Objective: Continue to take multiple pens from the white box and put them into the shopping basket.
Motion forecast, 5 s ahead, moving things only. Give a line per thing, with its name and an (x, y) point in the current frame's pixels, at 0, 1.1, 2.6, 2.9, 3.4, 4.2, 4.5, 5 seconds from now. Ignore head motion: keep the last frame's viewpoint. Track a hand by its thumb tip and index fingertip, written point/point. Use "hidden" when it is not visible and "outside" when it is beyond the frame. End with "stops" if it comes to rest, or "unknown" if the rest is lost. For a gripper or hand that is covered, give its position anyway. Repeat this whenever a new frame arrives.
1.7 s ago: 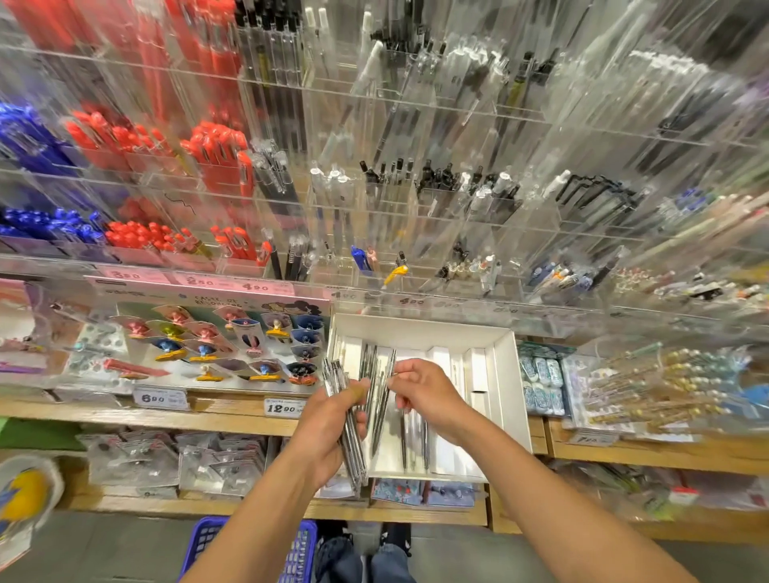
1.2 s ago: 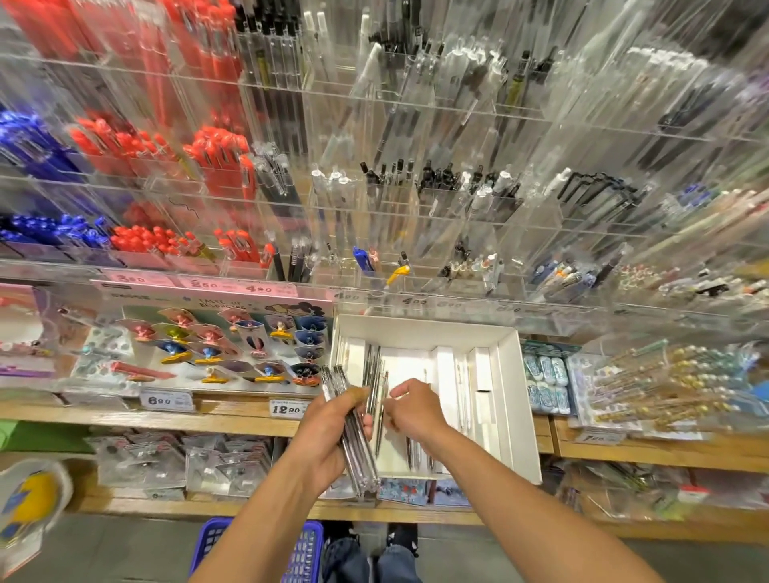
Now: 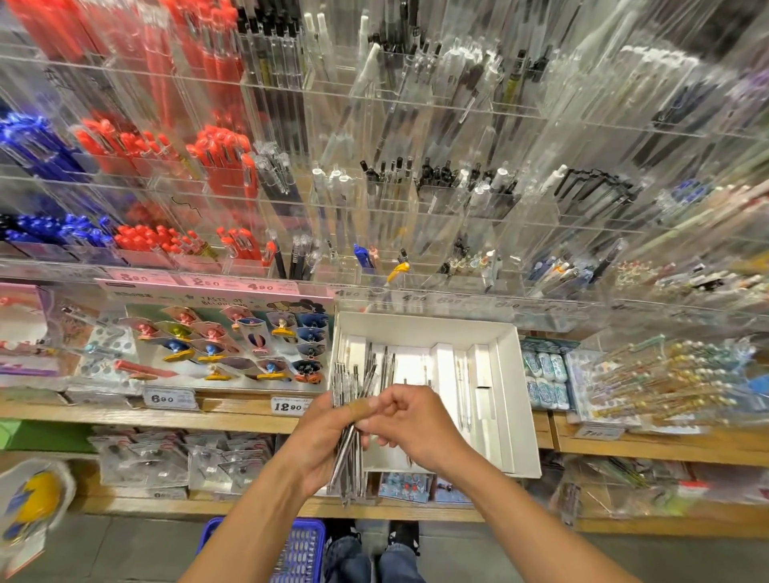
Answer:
large bunch of dark pens: (348, 433) (342, 430) (323, 433) (312, 441) (293, 448) outside outside outside
dark slim pen: hidden hidden (370, 385) (377, 382) (400, 401) outside outside outside
left hand: (381, 405)/(368, 398) (369, 390)/(342, 387) (343, 408)/(339, 401) (329, 411)/(328, 407) (304, 417)/(306, 410) outside outside outside
right hand: (355, 426)/(366, 420) (343, 417)/(354, 405) (369, 390)/(369, 387) (386, 385)/(382, 383) (395, 390)/(394, 399) outside outside outside

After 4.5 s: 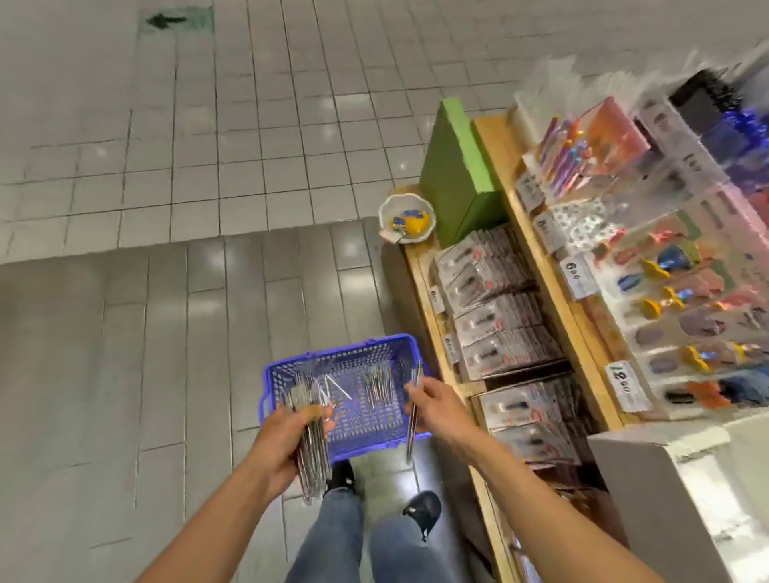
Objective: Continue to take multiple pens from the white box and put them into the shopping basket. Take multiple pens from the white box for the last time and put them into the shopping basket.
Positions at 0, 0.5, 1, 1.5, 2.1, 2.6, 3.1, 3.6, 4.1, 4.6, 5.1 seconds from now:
large bunch of dark pens: (310, 439) (336, 410) (377, 386) (374, 385) (380, 385) (380, 385) (380, 385) (380, 385) hidden hidden hidden
dark slim pen: (412, 415) (379, 395) (387, 385) hidden hidden hidden hidden hidden hidden hidden hidden
left hand: (331, 414)/(332, 414) (346, 395)/(343, 392) (377, 380)/(363, 376) (358, 392)/(355, 388) (323, 416)/(320, 419) (312, 410)/(301, 411) (305, 406)/(311, 406) (353, 351)/(362, 355) (604, 391)/(612, 398) (761, 482)/(762, 490) (750, 459)/(758, 472)
right hand: (408, 389)/(406, 402) (376, 385)/(377, 381) (386, 384)/(392, 379) (375, 387)/(377, 379) (342, 397)/(344, 390) (340, 407)/(342, 398) (352, 389)/(350, 391) (439, 348)/(426, 350) (715, 497)/(683, 482) (747, 579)/(737, 577) (669, 537)/(662, 524)

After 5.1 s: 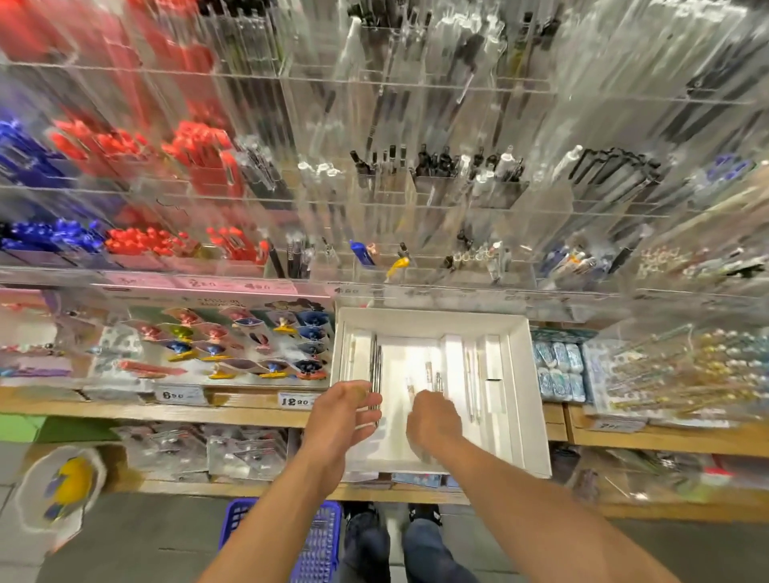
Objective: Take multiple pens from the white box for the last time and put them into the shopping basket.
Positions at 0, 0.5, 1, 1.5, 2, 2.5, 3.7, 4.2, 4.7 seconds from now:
bunch of white pens: (415, 409) (374, 413) (345, 409) (352, 412) (348, 431) (345, 435) (318, 431) (290, 448) (351, 435)
left hand: (360, 389)/(373, 384) (369, 381)/(382, 391) (347, 384)/(357, 394) (362, 387)/(367, 402) (355, 401)/(360, 402) (352, 408)/(358, 408) (324, 401)/(335, 401) (302, 421)/(306, 419) (372, 402)/(370, 407)
right hand: (426, 426)/(417, 426) (372, 400)/(377, 409) (426, 397)/(423, 399) (357, 420)/(365, 425) (477, 392)/(470, 390) (481, 393)/(474, 389) (336, 409)/(344, 421) (354, 382)/(363, 390) (357, 446)/(363, 451)

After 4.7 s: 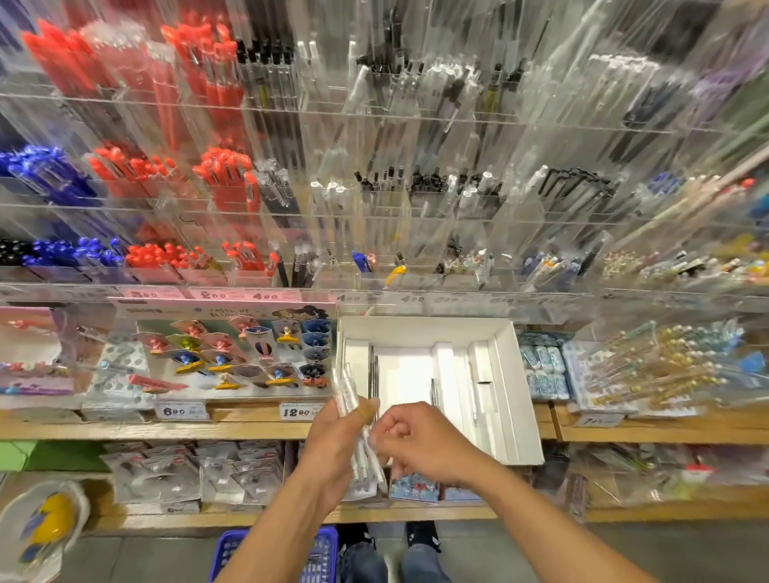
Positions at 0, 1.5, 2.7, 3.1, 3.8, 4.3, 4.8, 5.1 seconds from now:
bunch of white pens: (361, 430) (339, 440) (302, 469) (303, 466) (298, 467) (295, 455) (294, 440) (256, 505)
small bunch of dark pens: (434, 399) (439, 415) (399, 382) (416, 381) (407, 372) (390, 381) (400, 390) (369, 405)
left hand: (379, 398)/(376, 404) (360, 410)/(357, 415) (318, 439)/(317, 443) (320, 438)/(319, 441) (314, 436)/(314, 439) (312, 424)/(314, 424) (313, 413)/(315, 413) (270, 459)/(271, 457)
right hand: (368, 437)/(373, 443) (429, 417)/(430, 422) (387, 392)/(391, 392) (407, 379)/(409, 375) (403, 385)/(405, 386) (383, 384)/(388, 394) (375, 382)/(379, 382) (340, 380)/(339, 399)

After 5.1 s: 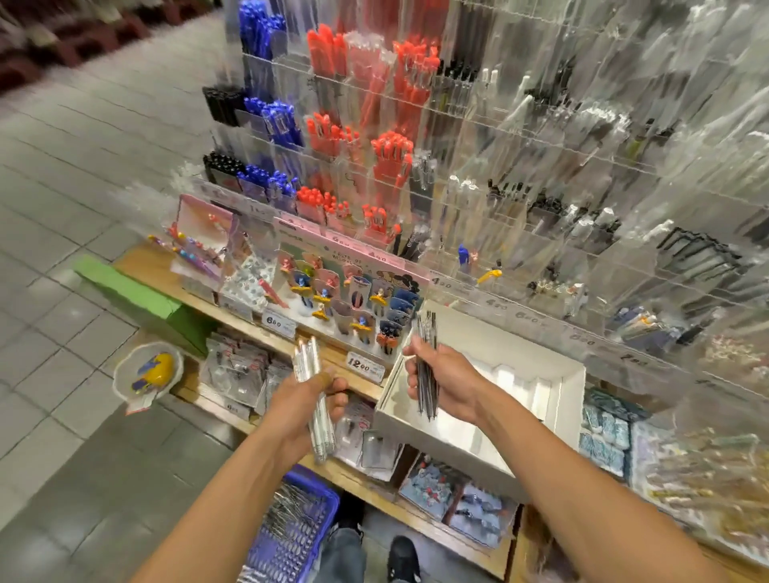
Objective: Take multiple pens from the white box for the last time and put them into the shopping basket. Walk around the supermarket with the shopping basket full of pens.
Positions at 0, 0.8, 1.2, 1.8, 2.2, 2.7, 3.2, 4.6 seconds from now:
blue shopping basket: (279, 529) (279, 529) (279, 529) (279, 529) (279, 529) (279, 529) (279, 529) outside
bunch of white pens: (315, 398) outside outside outside outside hidden hidden hidden
small bunch of dark pens: (427, 365) (216, 560) (257, 523) (289, 500) (284, 507) hidden hidden hidden
left hand: (337, 370)/(338, 370) outside outside outside outside outside outside outside
right hand: (410, 337)/(402, 355) (203, 570)/(202, 575) (247, 531)/(252, 530) (282, 499)/(288, 485) (284, 504)/(287, 493) (291, 493)/(295, 478) (295, 495)/(305, 473) outside

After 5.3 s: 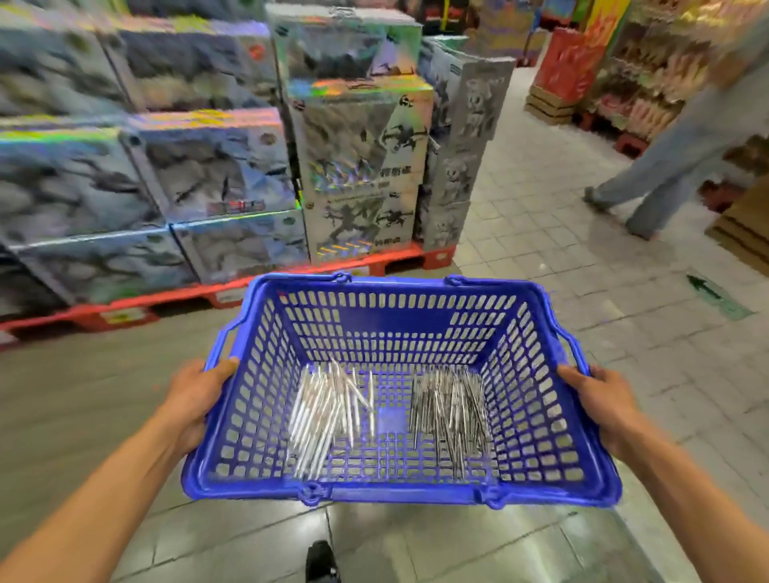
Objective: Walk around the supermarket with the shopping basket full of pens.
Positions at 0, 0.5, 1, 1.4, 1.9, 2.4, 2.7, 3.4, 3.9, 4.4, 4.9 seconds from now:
blue shopping basket: (396, 392) (104, 488) outside outside outside outside hidden hidden hidden hidden hidden
left hand: (239, 361)/(240, 374) outside outside unknown
right hand: (553, 368)/(552, 381) (240, 346)/(249, 360) outside outside outside outside outside unknown

